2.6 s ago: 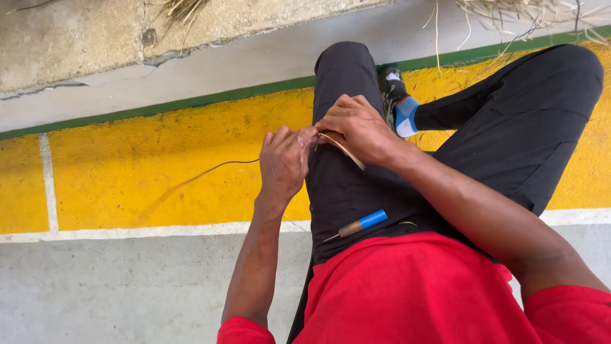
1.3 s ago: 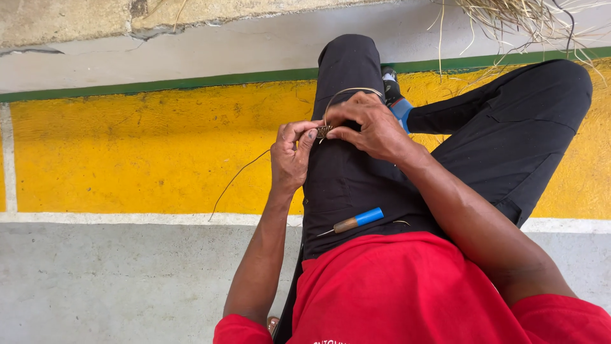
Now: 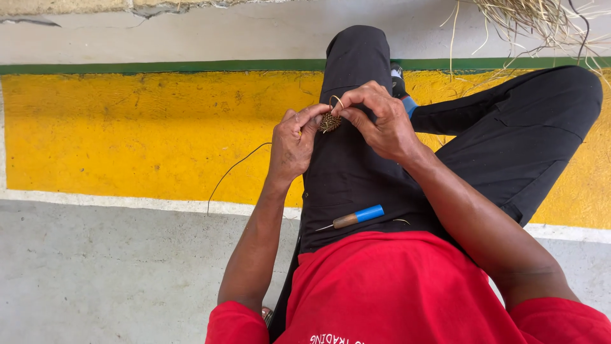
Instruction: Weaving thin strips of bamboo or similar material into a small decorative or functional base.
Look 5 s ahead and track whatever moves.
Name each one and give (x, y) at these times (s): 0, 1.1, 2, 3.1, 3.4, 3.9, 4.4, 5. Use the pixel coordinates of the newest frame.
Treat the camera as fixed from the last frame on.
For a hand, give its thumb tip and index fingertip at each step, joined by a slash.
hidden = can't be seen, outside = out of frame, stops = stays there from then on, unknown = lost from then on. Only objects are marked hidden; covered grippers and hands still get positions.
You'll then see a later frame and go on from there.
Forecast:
awl with blue and brown handle: (356, 218) (356, 218) (356, 218) (359, 140) (359, 141) (356, 131) (357, 135) (357, 141)
left hand: (322, 116)/(327, 105) (320, 118)/(326, 107) (321, 121)/(327, 109) (333, 123)/(324, 119) (333, 128)/(325, 126) (330, 129)/(318, 128) (338, 124)/(335, 117) (334, 126)/(332, 121)
right hand: (342, 112)/(343, 108) (335, 120)/(337, 111) (335, 123)/(340, 112) (348, 145)/(344, 122) (348, 144)/(344, 122) (351, 132)/(345, 113) (357, 138)/(345, 118) (350, 149)/(345, 124)

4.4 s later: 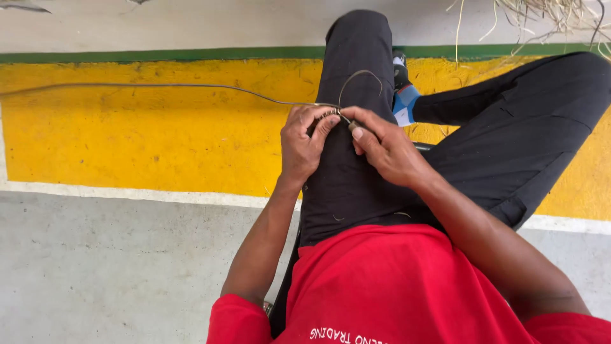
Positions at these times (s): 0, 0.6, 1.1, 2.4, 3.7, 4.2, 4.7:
awl with blue and brown handle: (356, 129) (356, 134) (352, 133) (350, 134) (344, 182) (357, 215) (357, 215)
left hand: (337, 117)/(334, 110) (334, 119)/(331, 114) (333, 117)/(330, 110) (335, 119)/(333, 111) (328, 111)/(327, 101) (319, 108)/(319, 101) (309, 109)/(310, 94)
right hand: (356, 131)/(344, 112) (349, 142)/(344, 117) (349, 140)/(341, 112) (346, 142)/(337, 115) (345, 198)/(334, 167) (353, 192)/(352, 179) (335, 117)/(337, 106)

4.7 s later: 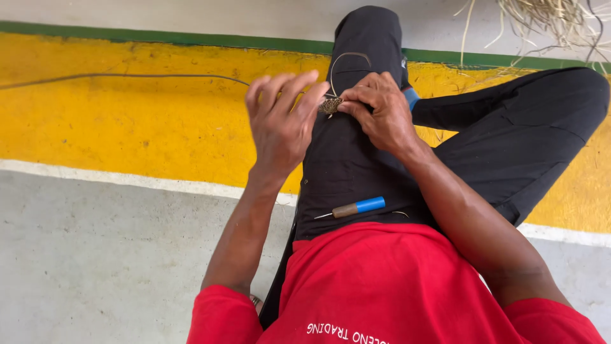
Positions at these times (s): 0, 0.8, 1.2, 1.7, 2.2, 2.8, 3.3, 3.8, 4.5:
small round woven base with trailing strips: (330, 106) (338, 109) (335, 109) (331, 110) (332, 111) (332, 111) (331, 114) (339, 115) (338, 112)
left hand: (320, 98)/(323, 82) (335, 108)/(336, 102) (329, 104)/(336, 96) (329, 102)/(335, 93) (331, 103)/(336, 94) (330, 104)/(335, 95) (329, 107)/(335, 96) (334, 112)/(339, 104) (329, 108)/(325, 98)
right hand: (342, 109)/(345, 99) (337, 73)/(338, 82) (367, 118)/(357, 108) (345, 112)/(347, 103) (344, 108)/(347, 101) (344, 105)/(347, 98) (340, 110)/(341, 104) (350, 100)/(343, 93) (339, 90)/(333, 80)

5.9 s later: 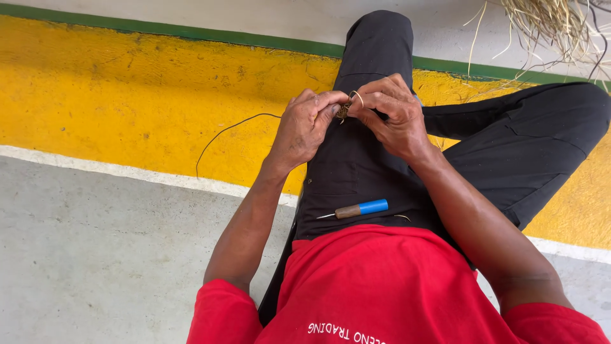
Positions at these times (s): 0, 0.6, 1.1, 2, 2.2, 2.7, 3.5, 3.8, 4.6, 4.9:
left hand: (341, 107)/(348, 98) (340, 109)/(348, 93) (337, 112)/(331, 111) (341, 108)/(340, 103) (346, 110)/(345, 105) (334, 105)/(340, 100) (335, 108)/(341, 97) (334, 107)/(341, 97) (337, 107)/(341, 101) (341, 114)/(344, 110)
right hand: (350, 114)/(354, 107) (348, 114)/(354, 109) (347, 101)/(342, 103) (346, 60)/(346, 68) (342, 56)/(343, 65) (358, 132)/(357, 124) (343, 115)/(348, 107) (346, 115)/(348, 106) (352, 87)/(347, 69) (341, 70)/(356, 76)

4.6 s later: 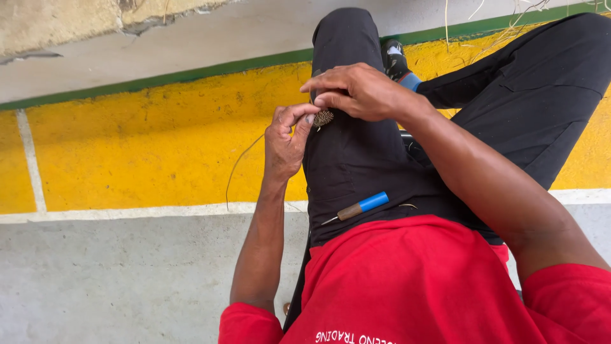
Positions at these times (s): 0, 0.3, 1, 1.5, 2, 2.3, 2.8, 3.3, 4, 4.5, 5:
small round woven base with trailing strips: (323, 118) (325, 121) (312, 119) (313, 123) (314, 119) (317, 118) (314, 120) (312, 123) (313, 125) (320, 126) (318, 126)
left hand: (312, 115)/(315, 108) (317, 120)/(319, 116) (307, 117)/(308, 107) (299, 124)/(305, 119) (303, 118)/(307, 110) (307, 118)/(308, 112) (307, 116)/(309, 105) (306, 117)/(309, 106) (309, 121)/(311, 110) (317, 127)/(320, 119) (312, 126)/(310, 120)
right hand: (318, 94)/(309, 78) (306, 80)/(323, 81) (322, 119)/(322, 109) (326, 120)/(327, 115) (325, 116)/(326, 109) (310, 98)/(309, 94) (333, 139)/(329, 129) (321, 119)/(320, 113) (326, 119)/(322, 114) (308, 82)/(308, 80) (309, 109)/(310, 105)

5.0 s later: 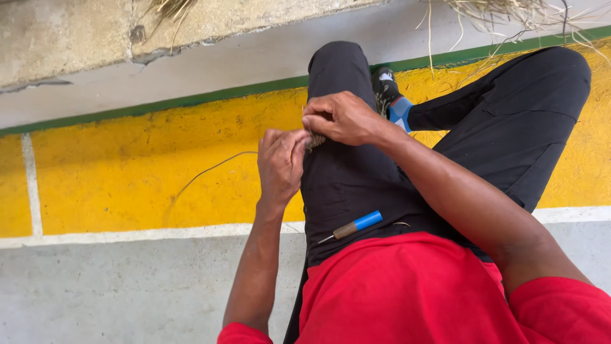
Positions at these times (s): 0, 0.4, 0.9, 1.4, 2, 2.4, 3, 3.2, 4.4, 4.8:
right hand: (306, 124)/(307, 120) (322, 125)/(322, 133) (320, 141)/(320, 133) (321, 141)/(320, 134) (319, 145)/(317, 137) (312, 137)/(309, 132) (318, 150)/(316, 139) (329, 143)/(326, 137) (321, 133)/(319, 134) (323, 150)/(323, 141)

